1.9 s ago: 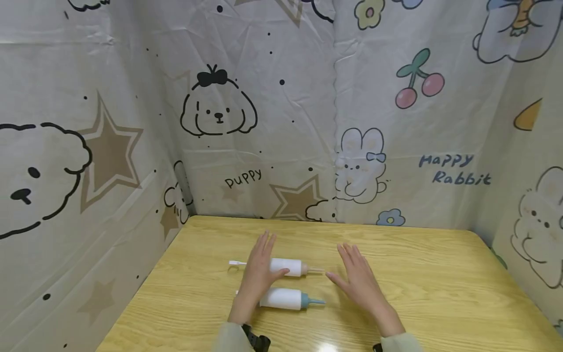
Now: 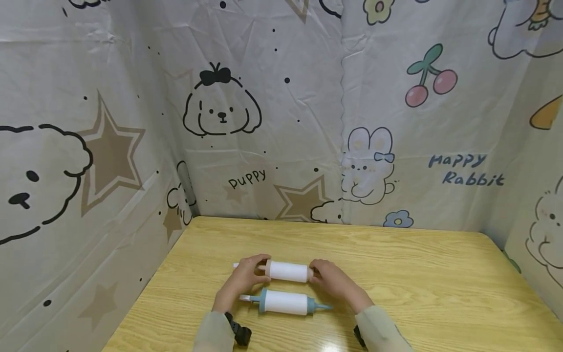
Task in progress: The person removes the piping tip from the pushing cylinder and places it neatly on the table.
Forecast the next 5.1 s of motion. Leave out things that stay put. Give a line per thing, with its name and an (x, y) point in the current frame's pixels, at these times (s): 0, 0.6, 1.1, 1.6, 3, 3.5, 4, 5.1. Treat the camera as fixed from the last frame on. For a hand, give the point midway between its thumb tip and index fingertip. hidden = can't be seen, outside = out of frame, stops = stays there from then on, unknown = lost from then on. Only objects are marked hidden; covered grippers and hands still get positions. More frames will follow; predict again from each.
white piping cylinder with pink plunger: (288, 272) (289, 264) (293, 261) (308, 263) (336, 271) (336, 271) (335, 269) (331, 270)
pink screw ring: (311, 274) (313, 266) (317, 263) (333, 266) (363, 273) (363, 274) (362, 273) (358, 274)
thin pink piping tip: hidden (321, 267) (326, 265) (344, 268) hidden hidden (370, 275) (366, 275)
left hand: (271, 265) (272, 257) (274, 256) (288, 257) (315, 265) (314, 265) (313, 263) (310, 266)
right hand: (308, 272) (310, 264) (314, 261) (330, 263) (361, 265) (361, 272) (358, 272) (359, 264)

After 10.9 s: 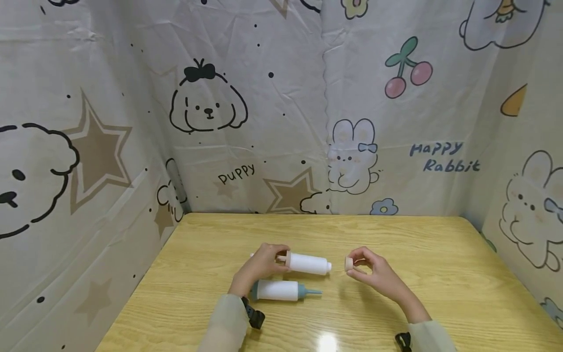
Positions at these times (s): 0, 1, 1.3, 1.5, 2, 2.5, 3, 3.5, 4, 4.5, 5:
pink screw ring: (349, 263) (346, 266) (346, 265) (347, 266) (347, 265) (340, 268) (332, 271) (331, 271) (328, 267) (328, 269) (330, 273)
thin pink piping tip: (360, 263) (358, 266) (358, 265) (358, 266) (358, 265) (350, 269) (346, 270) (342, 271) (338, 272) (338, 272) (336, 276)
left hand: (291, 257) (288, 261) (288, 259) (287, 257) (301, 251) (322, 265) (328, 271) (328, 270) (325, 266) (325, 268) (326, 272)
right hand: (345, 263) (343, 265) (343, 264) (343, 264) (343, 263) (336, 266) (329, 271) (333, 266) (342, 270) (341, 273) (336, 275)

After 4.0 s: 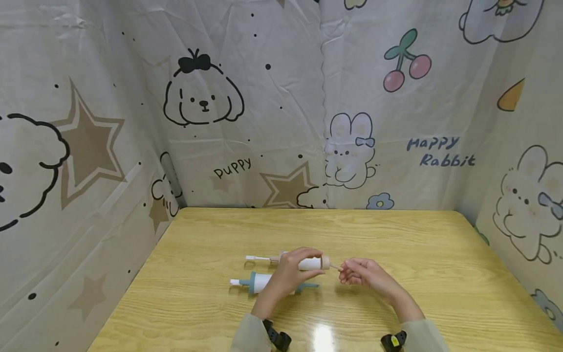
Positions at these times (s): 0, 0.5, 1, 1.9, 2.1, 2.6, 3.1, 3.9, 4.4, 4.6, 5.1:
pink screw ring: (325, 262) (326, 263) (327, 268) (327, 262) (330, 261) (335, 261) (350, 261) (379, 263) (390, 265) (391, 265) (385, 264)
thin pink piping tip: (335, 267) (335, 266) (334, 271) (320, 264) (321, 262) (323, 260) (323, 259) (340, 258) (348, 259) stops
left hand: (322, 261) (323, 263) (324, 267) (321, 261) (322, 260) (317, 259) (319, 257) (337, 256) (346, 257) stops
right hand: (340, 264) (338, 267) (333, 270) (324, 260) (327, 259) (332, 259) (347, 259) (376, 260) (388, 261) (388, 262) (382, 260)

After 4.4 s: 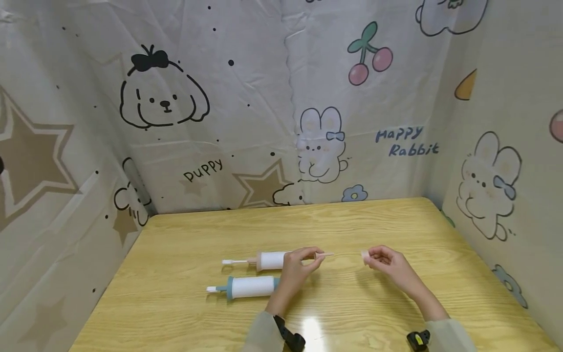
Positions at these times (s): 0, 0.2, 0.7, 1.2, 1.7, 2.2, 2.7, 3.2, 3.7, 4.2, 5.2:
thin pink piping tip: (325, 254) (325, 255) (325, 254) (326, 256) (326, 256) (335, 258) (342, 262) (341, 264) (340, 265) (340, 264) (338, 275)
left hand: (322, 252) (323, 252) (323, 252) (324, 253) (324, 254) (333, 256) (340, 259) (335, 263) (333, 264) (334, 262) (289, 262)
right hand: (363, 253) (363, 254) (358, 253) (357, 261) (358, 263) (358, 264) (360, 265) (359, 265) (359, 265) (362, 259) (339, 262)

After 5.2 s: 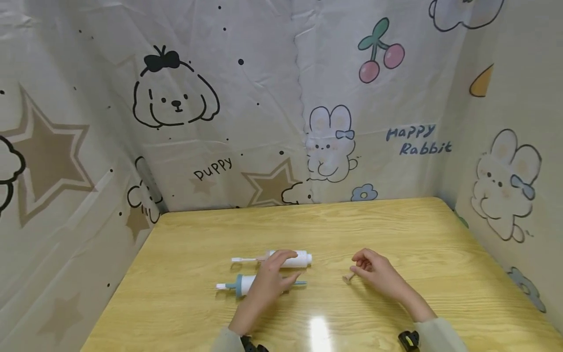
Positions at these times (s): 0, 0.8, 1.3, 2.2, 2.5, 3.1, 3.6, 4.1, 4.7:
white piping cylinder with teal ends: (249, 285) (249, 285) (263, 288) (274, 286) (284, 283) (310, 285) (316, 287) (311, 283) (308, 281)
left hand: (298, 261) (241, 276) (242, 285) (252, 282) (259, 281) (282, 282) (289, 284) (285, 282) (282, 280)
right hand: (349, 261) (296, 276) (286, 284) (297, 281) (307, 276) (333, 280) (340, 280) (340, 279) (332, 278)

